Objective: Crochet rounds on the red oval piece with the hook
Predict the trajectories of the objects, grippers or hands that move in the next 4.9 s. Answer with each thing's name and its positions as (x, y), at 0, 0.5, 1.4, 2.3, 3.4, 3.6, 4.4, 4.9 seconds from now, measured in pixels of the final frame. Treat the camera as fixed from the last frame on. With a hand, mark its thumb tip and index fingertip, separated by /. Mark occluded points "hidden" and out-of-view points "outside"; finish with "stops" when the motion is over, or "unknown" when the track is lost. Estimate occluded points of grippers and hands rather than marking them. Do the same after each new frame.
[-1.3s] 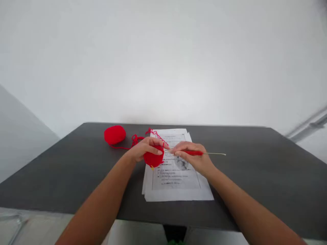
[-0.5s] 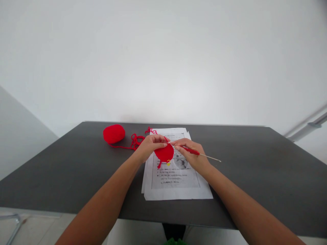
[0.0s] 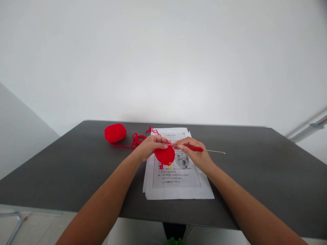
red-handled metal crochet hook: (195, 148) (195, 150) (191, 157) (187, 161) (194, 144) (196, 145) (196, 149) (193, 164)
left hand: (169, 147)/(170, 144) (170, 150)/(171, 147) (170, 149)/(170, 144) (175, 143)/(175, 141) (168, 147)/(169, 145) (170, 150)/(168, 147) (169, 147)/(171, 141) (175, 154)/(178, 144)
right hand: (178, 145)/(176, 147) (178, 150)/(175, 151) (174, 152)/(172, 155) (175, 150)/(172, 149) (178, 143)/(178, 146) (179, 144)/(179, 146) (178, 145)/(173, 147) (173, 158)/(169, 156)

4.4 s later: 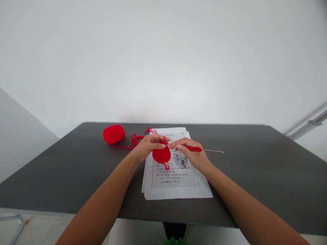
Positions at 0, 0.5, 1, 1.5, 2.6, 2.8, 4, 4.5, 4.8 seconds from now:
red oval crochet piece: (161, 154) (164, 161) (167, 153) (167, 156) (153, 154) (152, 154) (152, 155) (152, 156) (158, 156)
red-handled metal crochet hook: (194, 148) (191, 164) (188, 157) (185, 160) (191, 157) (191, 157) (192, 157) (192, 151) (193, 154)
left hand: (167, 147)/(169, 141) (173, 154)/(176, 144) (175, 147)/(175, 137) (175, 150)/(176, 143) (162, 150)/(167, 142) (161, 151)/(167, 144) (159, 152)/(166, 146) (161, 153)/(164, 148) (167, 151)/(163, 147)
right hand: (176, 145)/(172, 147) (172, 158)/(167, 156) (175, 149)/(173, 148) (171, 152)/(169, 147) (172, 153)/(170, 153) (172, 154)/(170, 153) (173, 154)/(170, 156) (174, 150)/(172, 152) (175, 149)/(172, 151)

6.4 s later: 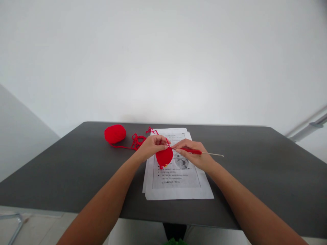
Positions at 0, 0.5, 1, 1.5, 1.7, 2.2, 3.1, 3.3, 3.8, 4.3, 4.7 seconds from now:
red oval crochet piece: (165, 157) (169, 155) (171, 154) (168, 151) (166, 152) (167, 149) (160, 154) (161, 156) (163, 153) (164, 153) (167, 153)
red-handled metal crochet hook: (194, 151) (188, 156) (186, 160) (179, 157) (180, 154) (183, 148) (188, 149) (186, 156) (187, 154) (188, 157) (188, 151)
left hand: (169, 148)/(169, 145) (172, 147)/(172, 140) (174, 144)/(175, 140) (173, 143)/(171, 136) (169, 143)/(169, 137) (167, 142)/(167, 136) (166, 149)/(167, 147) (168, 151)/(168, 147) (169, 143)/(168, 145) (171, 141)/(169, 143) (171, 141)/(172, 141)
right hand: (178, 150)/(176, 151) (174, 150)/(174, 152) (175, 148)/(170, 147) (171, 147)/(169, 149) (171, 148)/(170, 149) (173, 145)/(173, 148) (173, 148)/(171, 149) (170, 153)/(168, 154) (173, 149)/(169, 149) (173, 151)/(168, 150) (174, 144)/(172, 148)

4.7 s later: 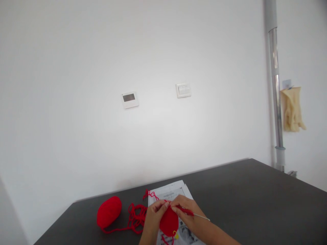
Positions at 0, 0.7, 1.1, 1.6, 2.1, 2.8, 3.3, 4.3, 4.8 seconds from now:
red oval crochet piece: (169, 221) (168, 215) (164, 223) (166, 228) (158, 225) (153, 229) (154, 232) (162, 233) (164, 224)
red-handled metal crochet hook: (188, 212) (186, 229) (190, 225) (190, 221) (189, 217) (189, 219) (188, 216) (189, 222) (189, 210)
left hand: (170, 203)/(172, 203) (168, 199)/(169, 200) (166, 205)/(168, 206) (172, 215)/(173, 205) (165, 214)/(168, 205) (161, 220)/(165, 213) (162, 224)/(163, 217) (168, 222)/(168, 217) (169, 213)/(167, 208)
right hand: (173, 207)/(172, 213) (173, 212)/(169, 214) (174, 218)/(171, 220) (173, 217)/(171, 218) (173, 215)/(170, 216) (173, 221)/(169, 225) (171, 220)/(170, 222) (173, 222)/(169, 223) (174, 209)/(172, 213)

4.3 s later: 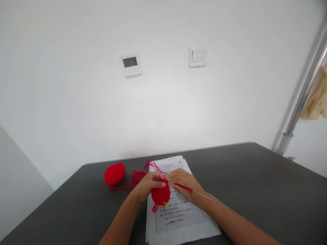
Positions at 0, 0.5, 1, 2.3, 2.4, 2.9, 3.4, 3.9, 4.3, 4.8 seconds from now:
red oval crochet piece: (160, 193) (162, 187) (165, 188) (167, 192) (167, 192) (166, 190) (164, 194) (166, 190) (167, 189) (168, 187)
red-handled metal crochet hook: (186, 189) (187, 179) (189, 177) (187, 184) (186, 185) (185, 186) (183, 189) (181, 189) (180, 194) (185, 189)
left hand: (167, 186)/(167, 182) (168, 180)/(166, 176) (168, 179)/(166, 176) (171, 183)/(168, 180) (171, 182)/(168, 179) (170, 180)/(168, 178) (167, 185)/(168, 180) (166, 180)/(168, 178) (166, 178)/(168, 178) (170, 177)/(169, 170)
right hand: (172, 187)/(167, 187) (173, 177)/(171, 180) (174, 176)/(172, 179) (175, 182)/(175, 188) (174, 182)/(175, 188) (173, 182)/(173, 187) (172, 187)/(171, 190) (170, 183)/(169, 186) (169, 184)/(167, 185) (171, 182)/(170, 183)

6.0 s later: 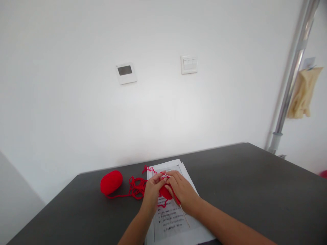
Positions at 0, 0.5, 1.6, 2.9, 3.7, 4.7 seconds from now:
red oval crochet piece: (166, 191) (167, 194) (160, 188) (158, 193) (163, 192) (163, 191)
red-handled metal crochet hook: (177, 199) (179, 195) (184, 178) (188, 194) (185, 189) (186, 191)
left hand: (170, 179)/(169, 172) (168, 181)/(167, 171) (164, 180)/(163, 174) (164, 183)/(164, 180) (165, 180)/(166, 177) (164, 176)/(165, 178)
right hand: (167, 185)/(164, 185) (168, 185)/(168, 188) (170, 177)/(170, 182) (170, 190)/(166, 190) (169, 185)/(166, 185) (172, 186)/(166, 187)

